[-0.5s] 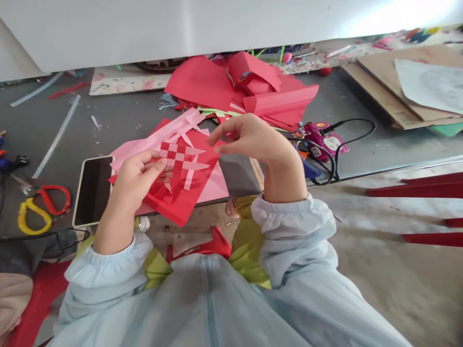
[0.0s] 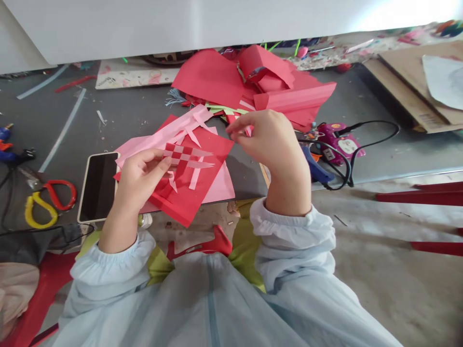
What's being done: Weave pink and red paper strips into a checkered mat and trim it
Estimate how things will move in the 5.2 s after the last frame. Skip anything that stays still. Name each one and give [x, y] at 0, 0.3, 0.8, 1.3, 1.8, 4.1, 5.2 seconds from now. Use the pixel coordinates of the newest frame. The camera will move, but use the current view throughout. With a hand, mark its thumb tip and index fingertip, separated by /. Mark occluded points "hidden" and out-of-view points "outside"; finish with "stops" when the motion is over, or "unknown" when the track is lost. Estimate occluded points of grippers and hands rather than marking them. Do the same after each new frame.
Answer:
pink and red woven paper mat: [188, 156] [183, 148] [188, 151] [189, 163] [192, 169] hidden [216, 153]
folded red paper with blue-white decoration: [265, 68] [265, 68] [265, 68] [265, 68] [265, 68] [255, 55] [239, 44]
left hand: [173, 158]/[172, 157] [169, 157]/[169, 150] [166, 157]/[171, 150] [175, 168]/[185, 164] [180, 171]/[185, 170] [256, 69]/[254, 76] [237, 37]/[223, 26]
right hand: [235, 135]/[228, 136] [203, 167]/[196, 141] [219, 150]/[210, 152] [207, 163]/[202, 166] [199, 154]/[206, 164] [255, 138]/[248, 149] [260, 138]/[252, 149]

